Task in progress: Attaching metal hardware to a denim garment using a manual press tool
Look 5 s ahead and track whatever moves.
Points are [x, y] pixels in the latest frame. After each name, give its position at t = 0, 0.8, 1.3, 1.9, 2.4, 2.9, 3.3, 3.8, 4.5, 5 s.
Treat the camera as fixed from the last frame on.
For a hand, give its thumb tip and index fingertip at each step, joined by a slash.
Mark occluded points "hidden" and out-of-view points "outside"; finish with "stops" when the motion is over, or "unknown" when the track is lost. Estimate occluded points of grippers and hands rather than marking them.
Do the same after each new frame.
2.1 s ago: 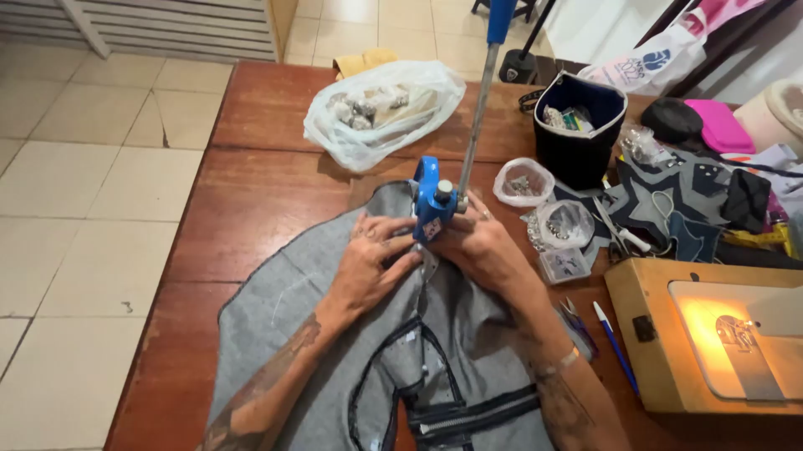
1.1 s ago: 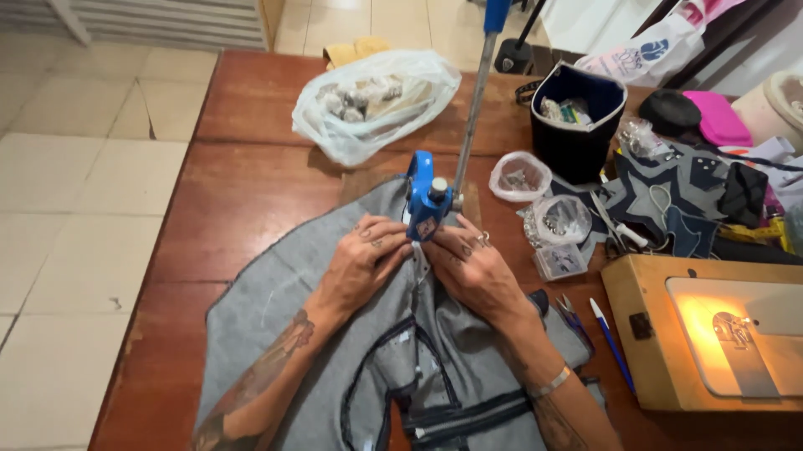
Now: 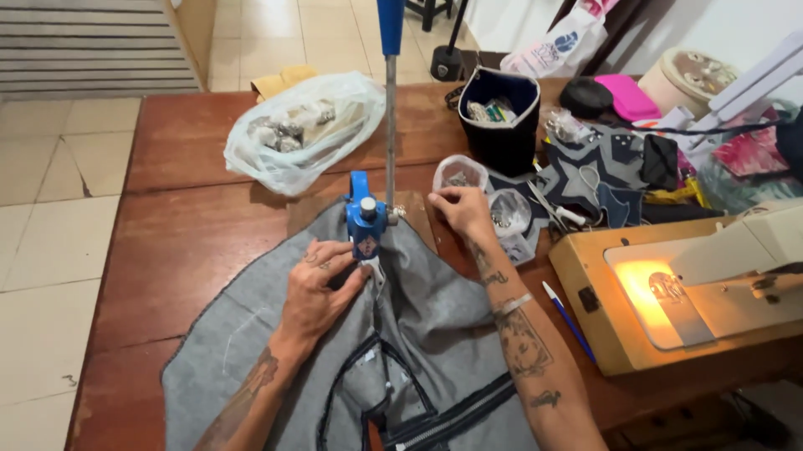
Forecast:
grey denim garment: [349, 332] [335, 340] [335, 344] [339, 346] [340, 340] [343, 346] [343, 342] [344, 341] [357, 365] [343, 347]
blue-handled lever of the hand press: [390, 103] [390, 103] [390, 103] [390, 103] [390, 103] [390, 103] [390, 103] [390, 103] [397, 236] [402, 332]
left hand: [365, 268]/[364, 256] [361, 267]/[360, 257] [363, 268]/[361, 256] [366, 271]/[365, 253] [368, 268]/[368, 254] [366, 274]/[366, 255] [350, 274]/[356, 261] [309, 69]/[324, 42] [472, 349]/[495, 341] outside
right hand: [428, 196]/[433, 193] [362, 259]/[368, 256] [363, 265]/[367, 263] [368, 263]/[368, 255] [364, 264]/[367, 259] [368, 267]/[374, 252] [368, 271]/[370, 255] [367, 265]/[372, 254] [377, 263]/[383, 257] [375, 270]/[378, 255]

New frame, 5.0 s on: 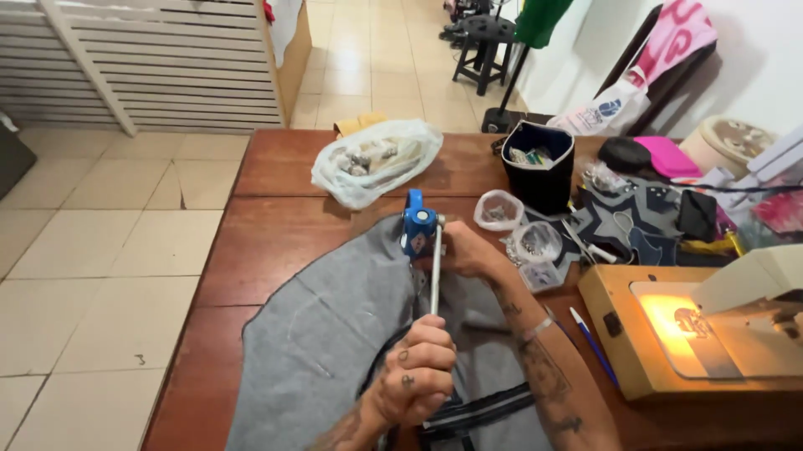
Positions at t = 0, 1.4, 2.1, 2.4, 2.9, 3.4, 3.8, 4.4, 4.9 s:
grey denim garment: [383, 326] [391, 329] [396, 327] [387, 353] [380, 377] stops
blue-handled lever of the hand press: [434, 301] [443, 136] stops
left hand: [440, 392]/[452, 387] [388, 256]/[379, 262] [395, 241]/[385, 254] [384, 303]/[374, 302] [368, 351]/[383, 327] [386, 335]/[385, 323] [383, 315]/[374, 314] stops
right hand: [416, 266]/[420, 254] [420, 224]/[415, 222] [414, 252]/[412, 246] [420, 294]/[411, 282] [508, 260]/[510, 251] [536, 240]/[528, 234] [528, 246]/[530, 241] [534, 242]/[532, 238] [434, 243]/[430, 236]

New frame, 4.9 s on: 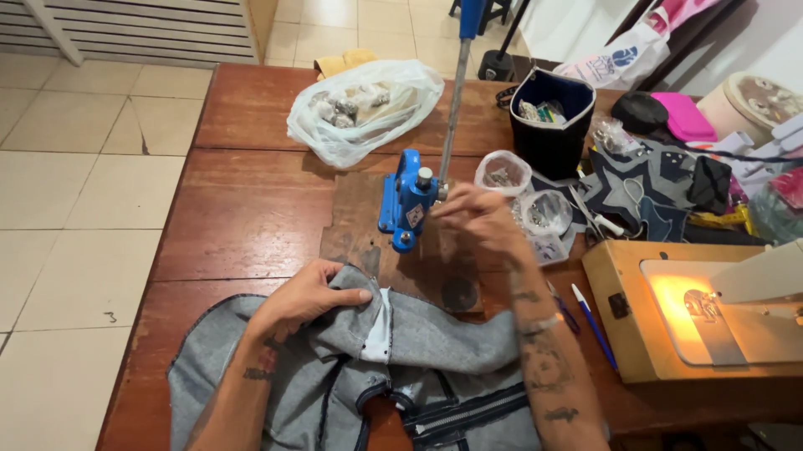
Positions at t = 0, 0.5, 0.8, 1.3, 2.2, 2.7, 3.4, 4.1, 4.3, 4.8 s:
grey denim garment: [370, 366] [373, 367] [377, 364] [383, 353] [383, 337] [380, 317] stops
left hand: [375, 297]/[363, 295] [372, 300]/[359, 303] [371, 302]/[357, 305] [368, 250]/[370, 251] [371, 232]/[371, 247] [362, 198]/[354, 219] [410, 236]/[411, 223] stops
right hand: [437, 220]/[433, 212] [409, 239]/[414, 236] [428, 302]/[431, 272] [435, 238]/[426, 248] [435, 221]/[429, 230] [424, 201]/[420, 207] [419, 202]/[413, 202] [414, 237]/[414, 230] [416, 239]/[413, 230] [415, 244]/[417, 235]

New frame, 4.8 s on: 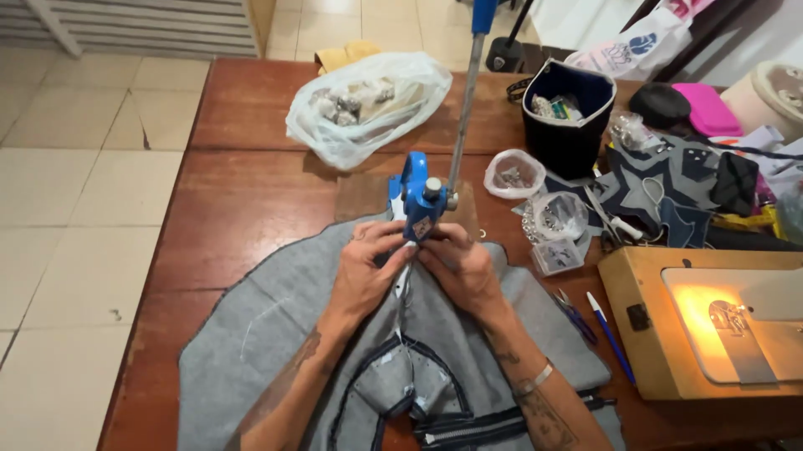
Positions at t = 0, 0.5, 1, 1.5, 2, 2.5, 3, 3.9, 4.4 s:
left hand: [413, 249]/[418, 235] [412, 250]/[418, 240] [417, 250]/[420, 242] [414, 250]/[417, 241] [412, 249]/[417, 239] [413, 250]/[416, 238] [420, 249]/[418, 234] [414, 260]/[420, 233] [452, 33]/[466, 43]
right hand: [420, 254]/[421, 245] [468, 190]/[469, 184] [458, 192]/[470, 183] [460, 191]/[474, 184] [441, 222]/[452, 216] [413, 242]/[425, 243] [411, 248]/[415, 239] [413, 252]/[422, 238] [418, 246]/[422, 234]

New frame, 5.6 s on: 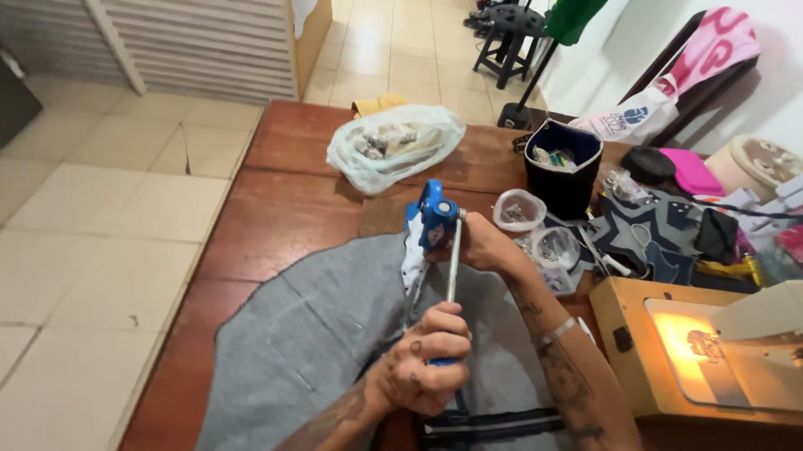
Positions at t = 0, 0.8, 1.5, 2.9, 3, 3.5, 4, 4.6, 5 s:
grey denim garment: [389, 332] [392, 323] [401, 338] [404, 356] [405, 354] [401, 361] [403, 358] [409, 347] [409, 348]
blue-handled lever of the hand press: [452, 291] [473, 117] [479, 123] stops
left hand: [450, 381]/[465, 380] [486, 50]/[492, 60] [397, 242]/[391, 255] [414, 313]/[402, 309] [413, 313]/[403, 310] [415, 309]/[403, 306] [417, 309]/[407, 304] [397, 271]/[392, 264] [395, 254]/[400, 260]
right hand: [430, 258]/[439, 242] [429, 236]/[432, 230] [439, 240]/[435, 239] [539, 248]/[538, 242] [544, 245]/[543, 235] [436, 249]/[443, 224] [436, 247]/[438, 231] [438, 290]/[434, 277] [457, 268]/[477, 282]

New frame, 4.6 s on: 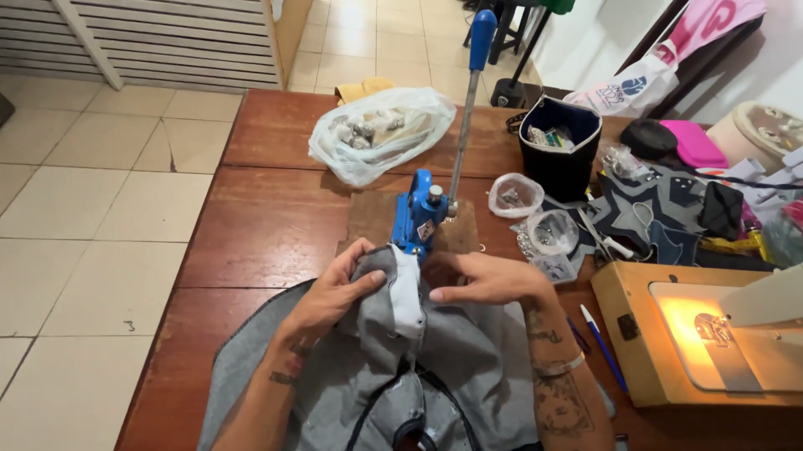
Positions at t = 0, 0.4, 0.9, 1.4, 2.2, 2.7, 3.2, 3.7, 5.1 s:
grey denim garment: [404, 353] [404, 352] [406, 333] [406, 323] [404, 324] [401, 323] [400, 320] [400, 319] [402, 329]
left hand: [387, 273]/[382, 265] [385, 254]/[391, 260] [396, 220]/[394, 222] [401, 201]/[399, 203] [413, 254]/[417, 246] [414, 250]/[413, 243] [413, 246]/[413, 240] [411, 256]/[414, 244] [421, 255]/[419, 245]
right hand: [432, 292]/[427, 277] [451, 266]/[473, 280] [456, 232]/[458, 244] [448, 231]/[447, 234] [448, 233]/[457, 207] [420, 252]/[419, 246] [418, 253]/[426, 247] [418, 253]/[423, 247] [451, 235]/[448, 231]

